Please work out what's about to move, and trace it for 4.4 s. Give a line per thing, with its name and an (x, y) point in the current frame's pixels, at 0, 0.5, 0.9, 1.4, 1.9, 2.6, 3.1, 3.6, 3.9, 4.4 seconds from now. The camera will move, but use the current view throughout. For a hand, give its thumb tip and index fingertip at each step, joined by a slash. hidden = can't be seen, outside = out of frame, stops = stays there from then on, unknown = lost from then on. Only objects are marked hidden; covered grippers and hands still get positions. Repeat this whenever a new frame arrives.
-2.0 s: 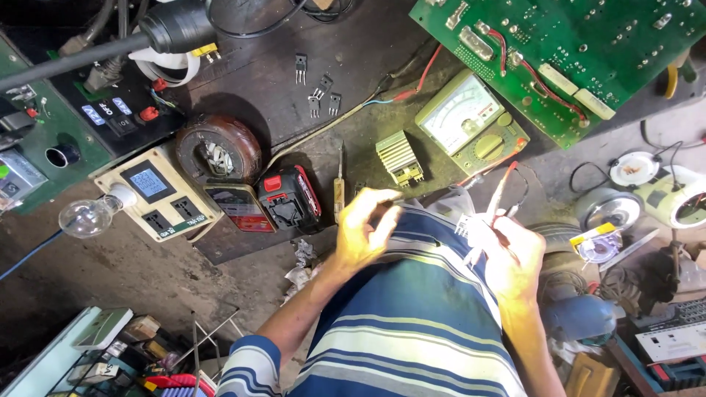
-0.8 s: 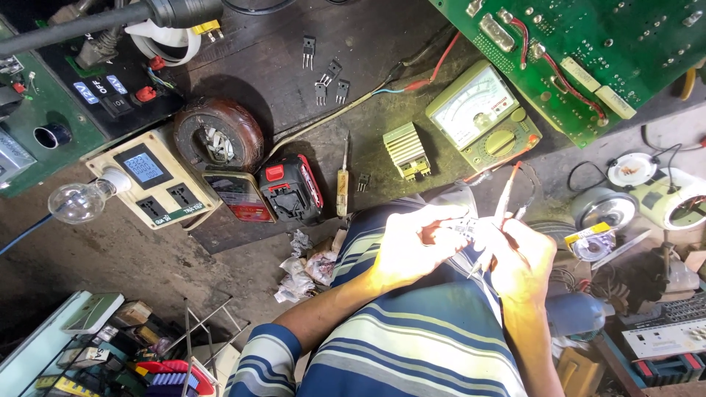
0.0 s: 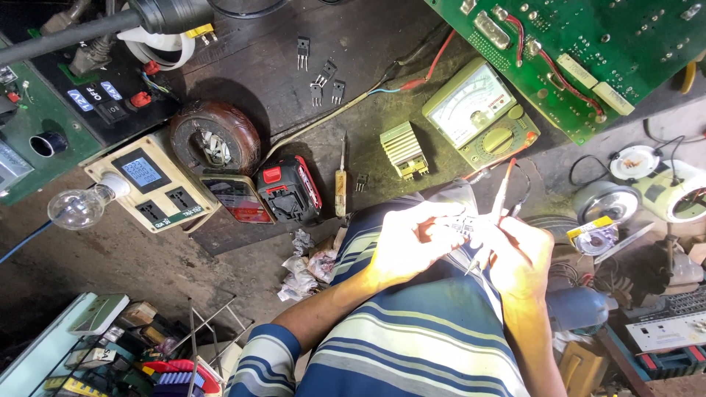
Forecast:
red multimeter probe: (501, 195) (502, 196) (502, 196) (497, 194) (495, 192) (485, 192) (526, 184) (481, 184) (503, 197) (476, 228)
black multimeter probe: (481, 255) (485, 256) (486, 259) (481, 255) (479, 246) (469, 242) (457, 215) (447, 189) (439, 212) (422, 206)
black three-legged transistor: (461, 226) (463, 224) (464, 226) (454, 222) (416, 212) (364, 198) stops
black three-legged transistor: (469, 228) (471, 227) (471, 228) (465, 225) (466, 223) hidden hidden (312, 73) stops
left hand: (456, 242)/(456, 211) (460, 245)/(458, 210) (458, 245)/(458, 206) (453, 235)/(449, 208) (379, 186)/(374, 175) (442, 213)/(444, 213) (308, 63)/(310, 53) (405, 206)/(409, 203) (450, 253)/(455, 244) (435, 232)/(451, 208)
right hand: (479, 224)/(476, 241) (482, 222)/(480, 240) (483, 220)/(480, 237) (482, 216)/(478, 237) (473, 219)/(472, 230) (454, 224)/(458, 227) (516, 194)/(495, 190) (469, 186)/(449, 191) (473, 210)/(462, 214) (453, 233)/(453, 228)

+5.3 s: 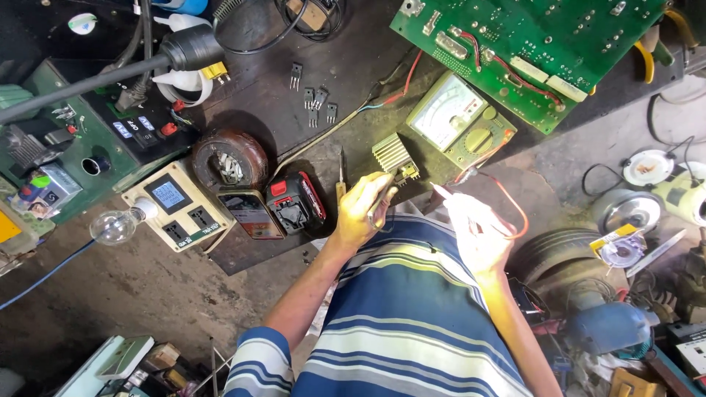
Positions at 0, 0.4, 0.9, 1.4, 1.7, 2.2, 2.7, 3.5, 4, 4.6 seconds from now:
red multimeter probe: (447, 195) (436, 191) (442, 187) (432, 191) (431, 192) (428, 190) (431, 189) (427, 171) stops
black multimeter probe: (382, 195) (382, 195) (383, 195) (383, 195) (383, 195) (380, 196) (378, 198) (394, 207) stops
left hand: (395, 188)/(393, 178) (394, 187)/(392, 177) (395, 187)/(394, 178) (395, 188)/(394, 180) (395, 188)/(395, 178) (394, 187)/(393, 178) (392, 190)/(391, 179) (405, 204)/(406, 193) (410, 201)/(411, 192) (414, 200)/(415, 191)
right hand: (454, 204)/(456, 202) (436, 196)/(435, 196) (443, 200)/(443, 198) (429, 198)/(430, 195) (434, 203)/(434, 199) (427, 199)/(428, 195) (434, 202)/(436, 198) (427, 174)/(427, 173) stops

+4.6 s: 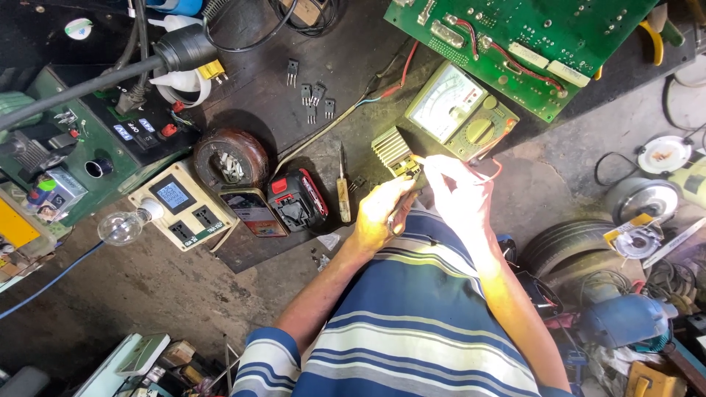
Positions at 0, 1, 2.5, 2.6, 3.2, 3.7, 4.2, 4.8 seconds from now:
red multimeter probe: (428, 163) (428, 163) (428, 164) (429, 165) (427, 188) (426, 186) (427, 186) (434, 186)
black multimeter probe: (399, 201) (388, 208) (383, 208) (380, 205) (379, 191) (379, 190) (379, 191) (379, 200)
left hand: (415, 194)/(415, 185) (400, 199)/(402, 192) (401, 196)/(400, 188) (397, 192)/(397, 185) (395, 179)/(392, 171) (394, 180)/(393, 173) (393, 179)/(392, 173) (393, 185)/(395, 178)
right hand: (428, 166)/(429, 163) (427, 165)/(428, 162) (428, 166)/(429, 164) (432, 170)/(432, 167) (423, 188)/(425, 185) (420, 185)/(422, 181) (422, 184)/(424, 182) (444, 191)/(442, 190)

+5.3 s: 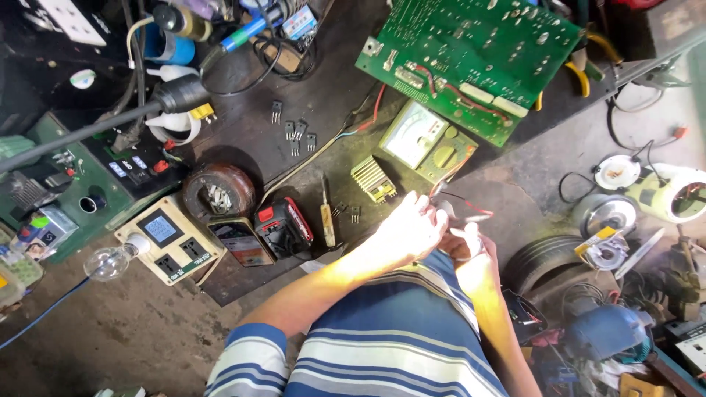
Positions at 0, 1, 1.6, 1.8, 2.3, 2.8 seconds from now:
red multimeter probe: (472, 219) (496, 187) (457, 150) (450, 145) (457, 145) (458, 143)
black multimeter probe: (455, 233) (501, 195) (453, 155) (446, 151) (451, 149) (452, 149)
analog multimeter: (428, 143) (433, 144) (435, 152) (428, 154) (423, 160) (423, 160)
left hand: (439, 226)/(435, 219) (456, 173)/(401, 115) (466, 188)/(413, 126) (448, 198)/(415, 130) (450, 218)/(422, 183) (431, 264)/(425, 256)
right hand: (472, 222)/(445, 238) (518, 210)/(520, 198) (476, 162)/(481, 149) (466, 164)/(475, 157) (489, 183)/(491, 166) (519, 189)/(518, 181)

